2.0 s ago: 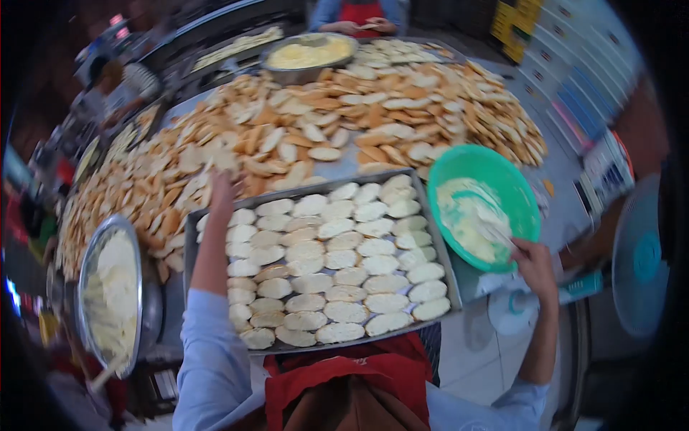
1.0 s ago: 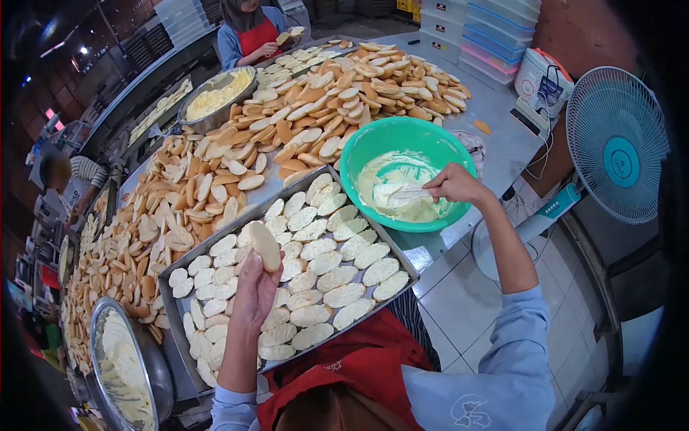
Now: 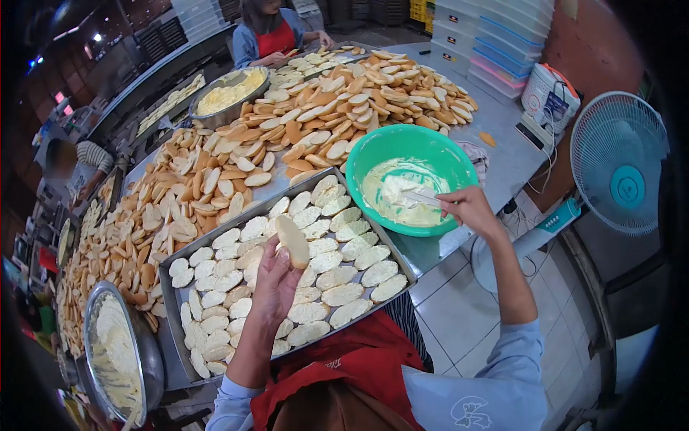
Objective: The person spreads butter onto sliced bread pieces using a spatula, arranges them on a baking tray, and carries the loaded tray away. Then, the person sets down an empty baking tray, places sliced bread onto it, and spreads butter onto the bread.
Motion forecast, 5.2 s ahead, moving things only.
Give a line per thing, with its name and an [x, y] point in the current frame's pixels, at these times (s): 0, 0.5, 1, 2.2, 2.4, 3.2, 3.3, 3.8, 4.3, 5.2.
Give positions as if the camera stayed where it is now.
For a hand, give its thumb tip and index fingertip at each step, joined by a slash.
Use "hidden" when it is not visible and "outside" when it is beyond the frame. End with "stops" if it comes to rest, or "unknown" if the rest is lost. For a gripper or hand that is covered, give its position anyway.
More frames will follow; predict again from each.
butter spatula: [422, 198] [319, 242] [327, 252] [437, 218] [439, 219] [447, 222] stops
oval bread slice: [292, 240] [307, 260] [272, 248] [267, 265] [266, 269] [189, 312] [182, 296] [184, 284] [189, 281] hidden
left hand: [285, 249]/[285, 233] [294, 261]/[299, 235] [261, 263]/[265, 236] [256, 285]/[260, 254] [257, 287]/[263, 254] [195, 331]/[176, 314] [188, 337]/[169, 324] [170, 364]/[158, 359] stops
right hand: [443, 205]/[436, 199] [362, 268]/[343, 252] [389, 272]/[352, 257] [452, 223]/[436, 212] [382, 242]/[376, 233] [206, 303]/[210, 311] [192, 290]/[200, 298] [176, 286]/[186, 291] [184, 285]/[184, 282] [192, 282]/[186, 285]

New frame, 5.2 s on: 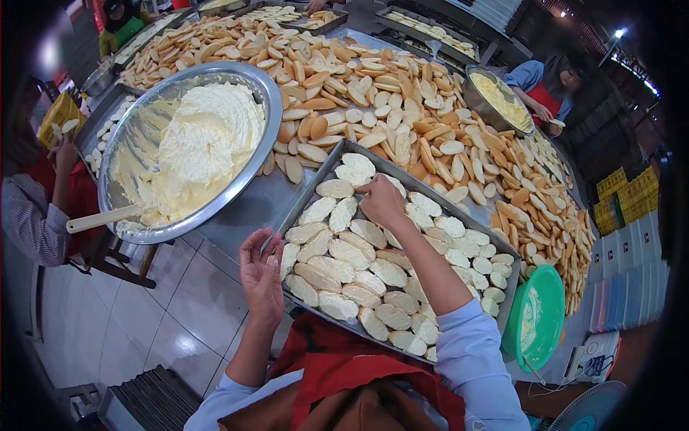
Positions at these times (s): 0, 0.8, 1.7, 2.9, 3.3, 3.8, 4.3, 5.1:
metal baking tray of buttered bread: [394, 256] [394, 256] [394, 256] [410, 247] [409, 254] [402, 260] [397, 260] [397, 260]
left hand: [276, 257]/[259, 233] [254, 266]/[243, 251] [267, 299]/[252, 283] [183, 388]/[176, 370] [219, 380]/[220, 363] [273, 329]/[277, 316] [272, 307]/[270, 304] [203, 309]/[212, 310]
right hand: [369, 198]/[357, 190] [473, 341]/[477, 327] [423, 299]/[423, 284] [484, 373]/[497, 367] [476, 376]/[483, 369] [486, 356]/[493, 346] [400, 225]/[398, 211] [390, 217]/[393, 216]

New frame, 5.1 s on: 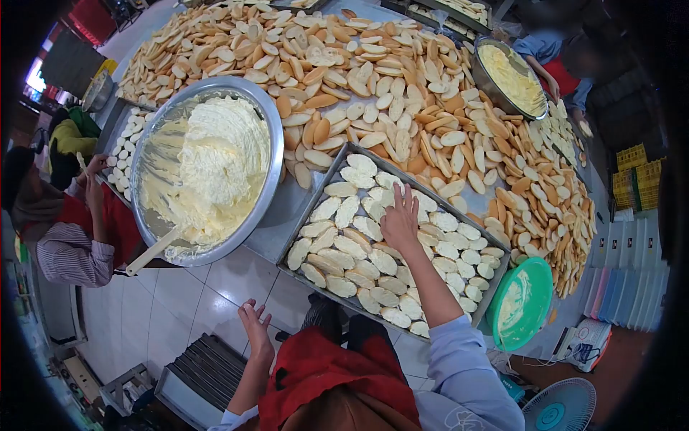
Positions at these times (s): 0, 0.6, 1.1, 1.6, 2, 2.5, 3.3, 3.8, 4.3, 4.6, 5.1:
metal baking tray of buttered bread: [394, 244] [394, 244] [401, 250] [399, 252] stops
left hand: [246, 304]/[251, 301] [245, 291]/[252, 288] [327, 287]/[321, 288] [332, 284]/[326, 287] [316, 275]/[319, 277] [313, 282]/[312, 280] [352, 316]/[343, 300] [353, 313]/[350, 297] [391, 305]/[389, 288] [395, 288]/[396, 270] [399, 289]/[396, 274]
right hand: [386, 218]/[389, 215] [400, 230]/[403, 229] [457, 341]/[466, 335] [462, 333]/[464, 332] [454, 340]/[455, 341] [463, 328]/[460, 338] [406, 269]/[408, 262] [403, 263]/[406, 262] stops

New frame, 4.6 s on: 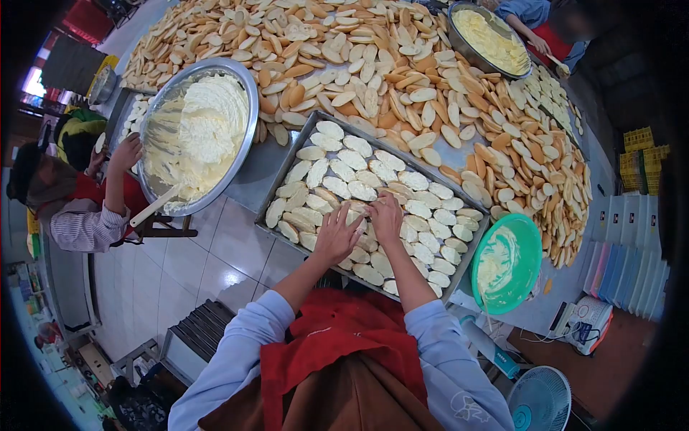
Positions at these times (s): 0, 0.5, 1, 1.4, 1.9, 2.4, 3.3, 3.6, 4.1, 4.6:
metal baking tray of buttered bread: [370, 206] [370, 206] [370, 206] [370, 206] [370, 206] [374, 211] [354, 241] [332, 260] [252, 285] [192, 288]
left hand: [359, 230]/[360, 214] [365, 233]/[362, 218] [329, 236]/[323, 222] [314, 243]/[308, 230] [303, 247]/[297, 236] [283, 236]/[279, 241] [252, 279]/[262, 272] [246, 325]/[254, 313] [226, 394]/[227, 376] [216, 387]/[215, 377]
right hand: [368, 208]/[372, 206] [370, 205]/[375, 205] [373, 211]/[378, 209] [362, 216]/[362, 209] [381, 220]/[385, 217] [448, 297]/[455, 295] [454, 285]/[446, 300] [446, 279]/[441, 288] [352, 245]/[371, 257] [181, 237]/[205, 235]

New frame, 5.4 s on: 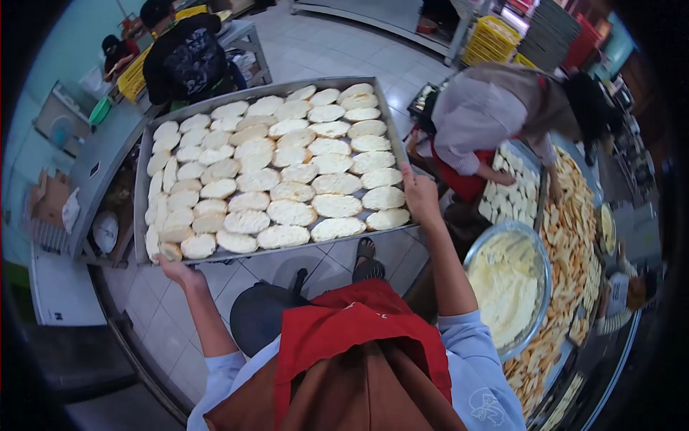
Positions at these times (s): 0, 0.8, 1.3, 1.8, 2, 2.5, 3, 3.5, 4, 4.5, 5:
metal baking tray of buttered bread: [271, 170] [276, 150] [279, 155] [282, 157] [283, 162] [265, 164] [261, 153] [256, 147] [262, 156] [254, 153] [247, 167]
left hand: [155, 253]/[165, 238] [164, 248]/[173, 240] [168, 253]/[178, 239] [171, 250]/[181, 237] [172, 244]/[183, 231] [177, 235]/[187, 225] [185, 239]/[193, 231] [181, 244]/[194, 250] [147, 229]/[148, 234] [151, 225]/[152, 217] [69, 257]/[71, 248]
right hand: [403, 164]/[408, 189] [386, 148]/[398, 172] [390, 159]/[401, 183] [392, 163]/[397, 187] [397, 174]/[400, 196] [390, 200]/[393, 216] [395, 172]/[400, 194] [391, 158]/[400, 176] [386, 217]/[391, 227] [335, 230]/[341, 235] [182, 357]/[193, 358]

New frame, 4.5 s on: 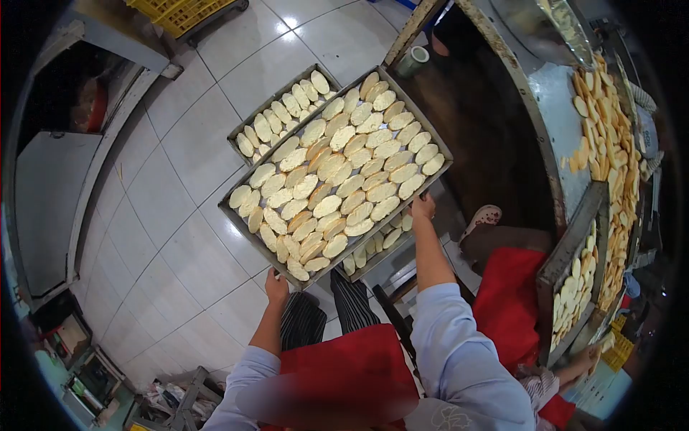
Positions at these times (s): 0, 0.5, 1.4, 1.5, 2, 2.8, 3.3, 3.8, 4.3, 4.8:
left hand: [282, 275]/[276, 268] [228, 351]/[222, 343] [312, 419]/[317, 414] [319, 425]/[326, 421] [248, 362]/[241, 351] outside outside outside outside outside
right hand: [415, 193]/[419, 194] [370, 341]/[376, 336] outside outside outside outside [352, 429]/[356, 428] outside outside outside

